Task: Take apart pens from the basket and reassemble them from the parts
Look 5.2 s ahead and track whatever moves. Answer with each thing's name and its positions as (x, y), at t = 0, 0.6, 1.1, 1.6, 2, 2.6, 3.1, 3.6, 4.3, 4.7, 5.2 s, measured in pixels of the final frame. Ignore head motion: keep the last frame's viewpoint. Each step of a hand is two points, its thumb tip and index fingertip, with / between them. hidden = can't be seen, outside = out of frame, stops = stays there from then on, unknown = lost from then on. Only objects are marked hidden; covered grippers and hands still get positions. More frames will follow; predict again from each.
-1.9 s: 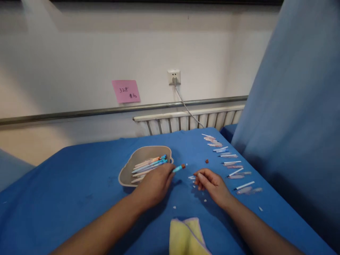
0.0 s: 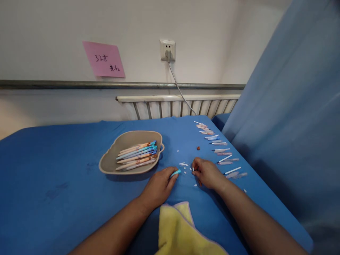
right hand: (195, 172)/(194, 170) (187, 166)/(188, 166) (185, 170)/(185, 171) (185, 170)/(185, 173) (185, 169)/(186, 172) (185, 170)/(187, 172) (184, 171)/(186, 172) (187, 166)/(188, 165) (189, 173)/(182, 174) (186, 173)/(186, 173) (194, 169)/(199, 173)

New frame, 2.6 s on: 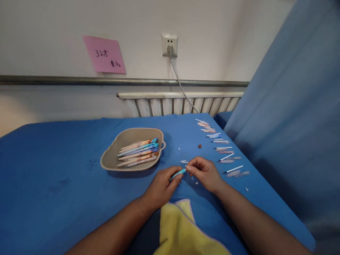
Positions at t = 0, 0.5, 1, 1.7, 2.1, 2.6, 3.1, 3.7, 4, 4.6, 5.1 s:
brown pen topper: hidden hidden hidden hidden hidden (202, 180) (197, 174) (190, 166) (189, 166) (185, 168) (183, 166)
left hand: (183, 176)/(186, 175) (182, 176)/(185, 174) (181, 175)/(184, 171) (183, 177)/(187, 172) (183, 176)/(186, 175) (182, 175)/(185, 173) (182, 174)/(186, 171) (183, 175)/(187, 172) (183, 175)/(186, 172) (182, 175)/(186, 172) (178, 173)/(180, 172)
right hand: (186, 167)/(188, 170) (185, 169)/(187, 169) (188, 163)/(189, 163) (190, 170)/(183, 172) (187, 170)/(187, 171) (195, 166)/(200, 171) (192, 162)/(193, 166) (190, 160)/(191, 163) (189, 162)/(190, 163) (187, 166)/(188, 164) (191, 162)/(186, 164)

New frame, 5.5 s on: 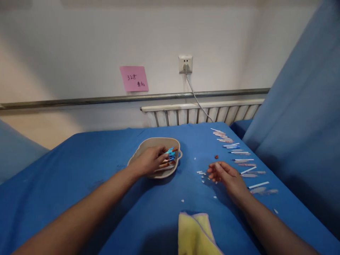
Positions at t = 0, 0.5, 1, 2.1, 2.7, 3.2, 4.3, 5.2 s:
blue pen: hidden hidden hidden (193, 188) (189, 189) (189, 185) (188, 184) (187, 182)
left hand: (171, 155)/(169, 157) (170, 168)/(166, 169) (162, 160)/(161, 162) (200, 189)/(201, 195) (194, 191)/(197, 191) (193, 188)/(196, 184) (193, 187)/(197, 183) (189, 186)/(192, 180)
right hand: (216, 163)/(210, 167) (220, 160)/(214, 164) (217, 163)/(211, 167) (199, 180)/(203, 186) (205, 193)/(206, 192) (210, 173)/(207, 172) (202, 176)/(201, 177) (207, 175)/(202, 172)

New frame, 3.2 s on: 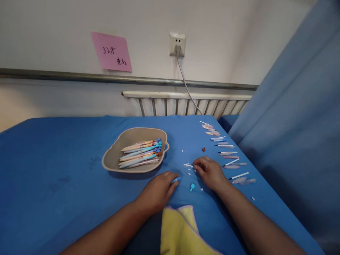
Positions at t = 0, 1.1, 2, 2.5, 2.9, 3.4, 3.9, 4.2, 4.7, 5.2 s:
right hand: (196, 167)/(193, 166) (188, 170)/(187, 171) (193, 169)/(188, 166) (201, 171)/(197, 170) (198, 170)/(196, 171) (199, 170)/(197, 169) (195, 167)/(194, 167) (191, 169)/(190, 169) (194, 168)/(191, 167) (196, 172)/(196, 170)

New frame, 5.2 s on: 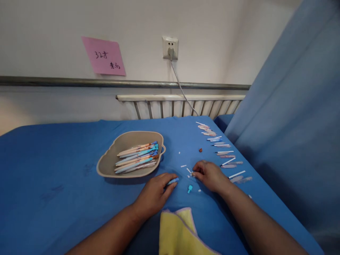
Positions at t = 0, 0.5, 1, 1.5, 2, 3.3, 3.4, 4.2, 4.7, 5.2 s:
blue pen: (172, 181) (172, 182) (176, 184) (177, 187) (176, 186) (175, 184) stops
small white pen plunger: (189, 170) (189, 170) (189, 170) (189, 170) (189, 171) hidden hidden hidden hidden (183, 180)
left hand: (176, 184)/(181, 179) (176, 184)/(181, 180) (179, 188)/(185, 182) (181, 190)/(184, 189) (180, 189)/(185, 185) (179, 188)/(183, 182) stops
right hand: (194, 174)/(194, 172) (194, 176)/(193, 177) (187, 180)/(187, 180) (183, 185)/(185, 188) (190, 169)/(192, 174) (189, 171)/(187, 169) (190, 170)/(188, 169) (193, 167)/(190, 168) (187, 173)/(187, 171) (186, 178)/(184, 182)

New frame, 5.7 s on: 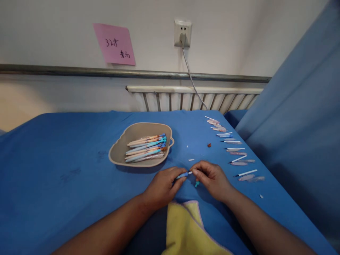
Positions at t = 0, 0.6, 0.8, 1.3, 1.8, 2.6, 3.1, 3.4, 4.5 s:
right hand: (193, 171)/(191, 174) (193, 175)/(192, 178) (194, 175)/(192, 178) (195, 175)/(192, 178) (194, 176)/(191, 179) (193, 175)/(193, 177) (195, 175)/(195, 177) (194, 174)/(194, 177) (194, 163)/(188, 161)

